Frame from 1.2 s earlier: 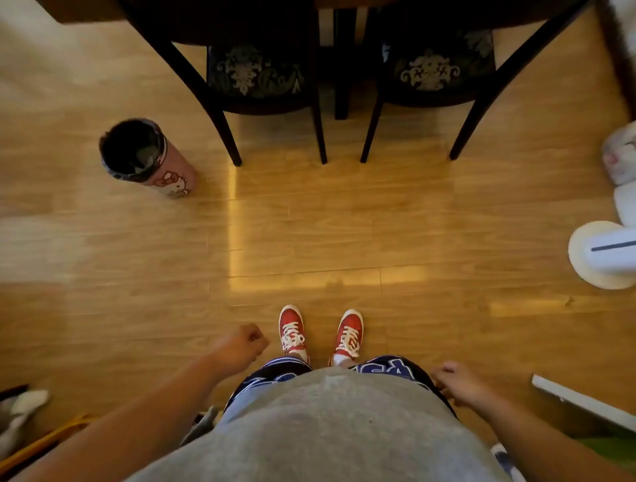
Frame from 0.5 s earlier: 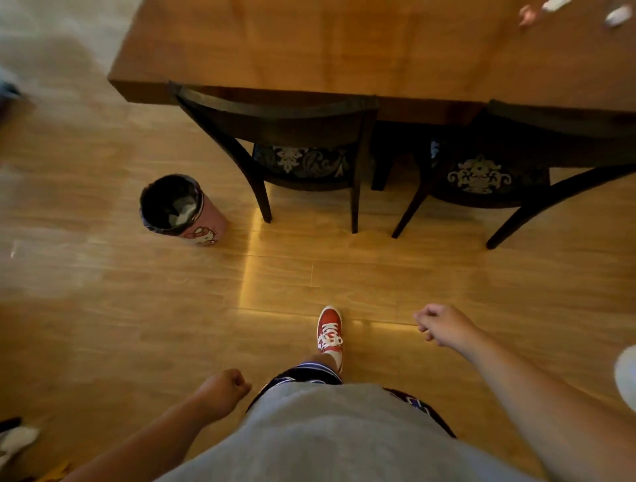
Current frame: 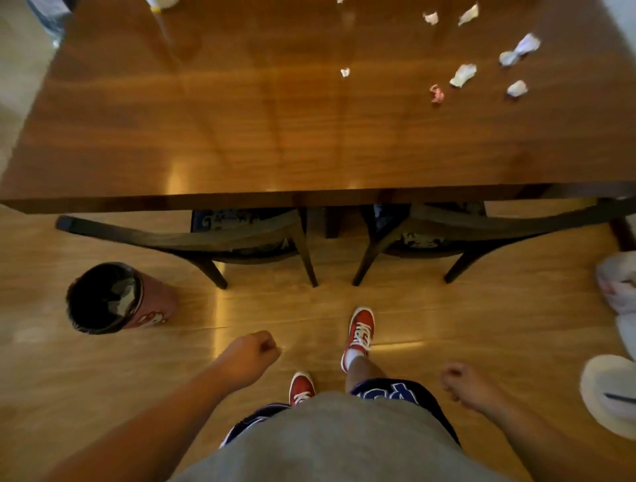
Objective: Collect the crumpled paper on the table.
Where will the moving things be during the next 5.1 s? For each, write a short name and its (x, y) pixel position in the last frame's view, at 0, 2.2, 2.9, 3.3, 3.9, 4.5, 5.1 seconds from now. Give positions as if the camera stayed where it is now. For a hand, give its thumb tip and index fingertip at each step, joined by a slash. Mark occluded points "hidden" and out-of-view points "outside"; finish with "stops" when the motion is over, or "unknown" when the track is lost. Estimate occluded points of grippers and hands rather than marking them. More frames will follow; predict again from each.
small square crumpled paper: (430, 18) (430, 18) (430, 18) (430, 18) (430, 18) (427, 19) (462, 13)

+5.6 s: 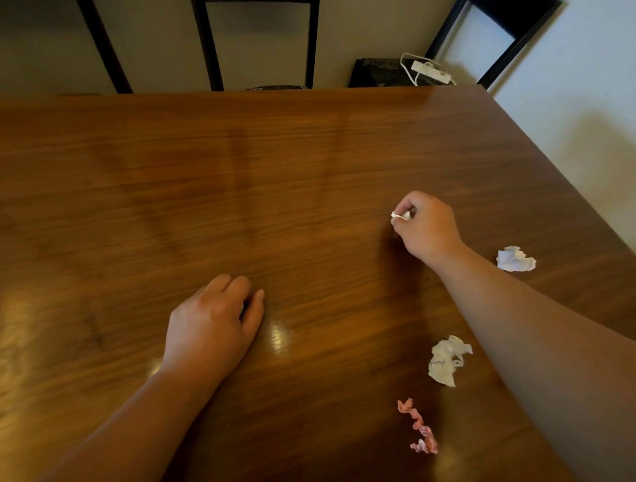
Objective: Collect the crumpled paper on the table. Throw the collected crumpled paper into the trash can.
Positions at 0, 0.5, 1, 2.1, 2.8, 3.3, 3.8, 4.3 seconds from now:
small square crumpled paper: (399, 216) (468, 366) outside hidden hidden hidden hidden hidden
left hand: (258, 292)/(251, 303) (254, 293)/(240, 313) outside unknown
right hand: (396, 218)/(394, 215) (457, 331)/(439, 335) outside unknown

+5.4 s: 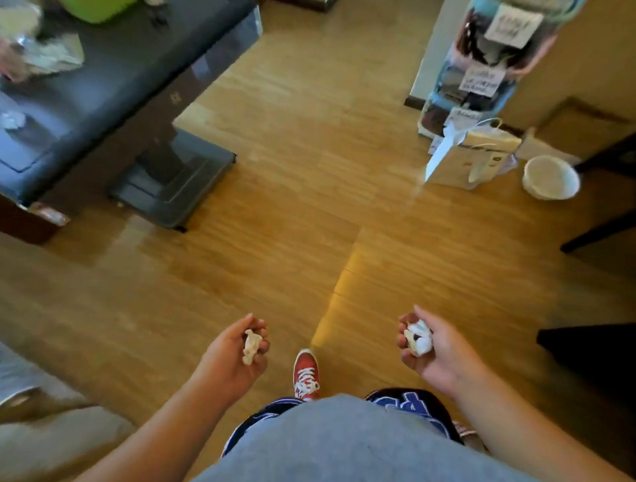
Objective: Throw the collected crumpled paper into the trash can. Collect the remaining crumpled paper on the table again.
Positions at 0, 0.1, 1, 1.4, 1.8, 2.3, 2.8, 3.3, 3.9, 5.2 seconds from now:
small cream crumpled paper: (251, 346) (282, 304) (484, 147) (552, 93) outside outside outside outside hidden hidden
small square crumpled paper: (418, 338) (447, 334) (615, 207) outside outside outside outside hidden hidden hidden
left hand: (257, 317)/(263, 326) (289, 278)/(296, 287) (496, 137)/(495, 142) (567, 88)/(567, 92) outside outside outside outside outside (607, 214)/(609, 207)
right hand: (409, 308)/(402, 321) (439, 306)/(431, 315) (616, 190)/(607, 190) outside outside outside outside outside outside (494, 234)/(488, 225)

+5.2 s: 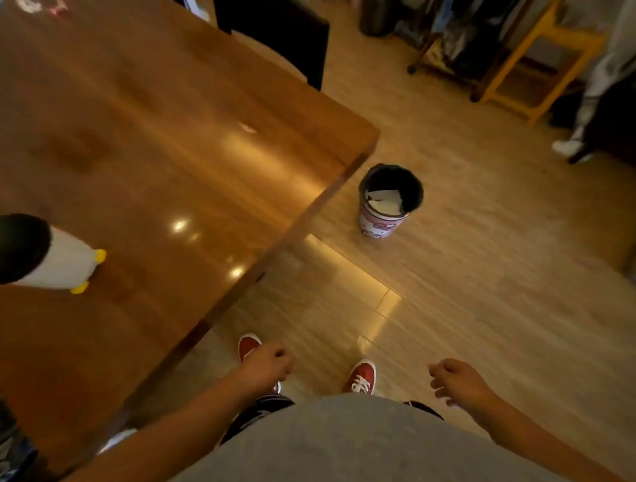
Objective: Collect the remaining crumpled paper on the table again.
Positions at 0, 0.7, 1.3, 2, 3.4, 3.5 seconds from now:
left hand: (290, 360)/(288, 369) (371, 270)/(365, 278) (491, 162)/(481, 172) (502, 122)/(494, 134) (415, 20)/(421, 25) (408, 27)/(412, 32)
right hand: (429, 367)/(432, 382) (514, 283)/(514, 294) (609, 251)/(609, 259) (604, 113)/(608, 123) outside outside

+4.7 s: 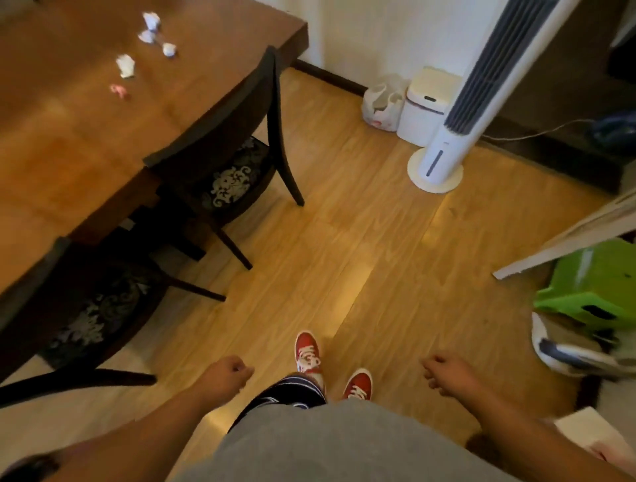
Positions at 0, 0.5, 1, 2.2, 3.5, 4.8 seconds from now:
left hand: (251, 367)/(245, 380) (232, 281)/(227, 294) (247, 144)/(247, 149) (127, 80)/(102, 78) (103, 58)/(111, 67) (126, 49)/(133, 55)
right hand: (423, 361)/(424, 371) (368, 229)/(370, 234) (349, 140)/(351, 143) (169, 83)/(159, 71) (176, 83)/(170, 79) (169, 48)/(160, 36)

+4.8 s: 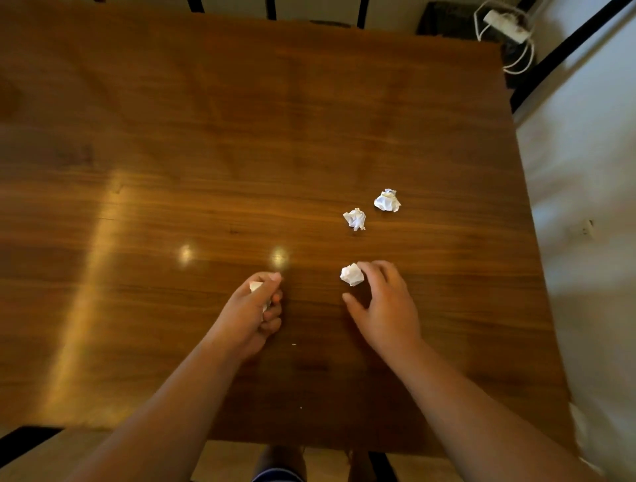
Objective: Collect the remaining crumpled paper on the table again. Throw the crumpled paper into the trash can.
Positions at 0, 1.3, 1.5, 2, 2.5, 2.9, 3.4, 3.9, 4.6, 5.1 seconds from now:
large cream crumpled paper: (257, 289) (188, 473) outside outside outside hidden hidden hidden hidden hidden
white crumpled paper ball: (352, 274) (335, 436) outside outside outside outside outside outside outside outside
left hand: (278, 275)/(282, 279) (185, 410)/(196, 439) outside outside outside unknown
right hand: (346, 294)/(358, 262) (340, 417)/(310, 423) (337, 472)/(309, 478) outside outside outside outside outside outside outside

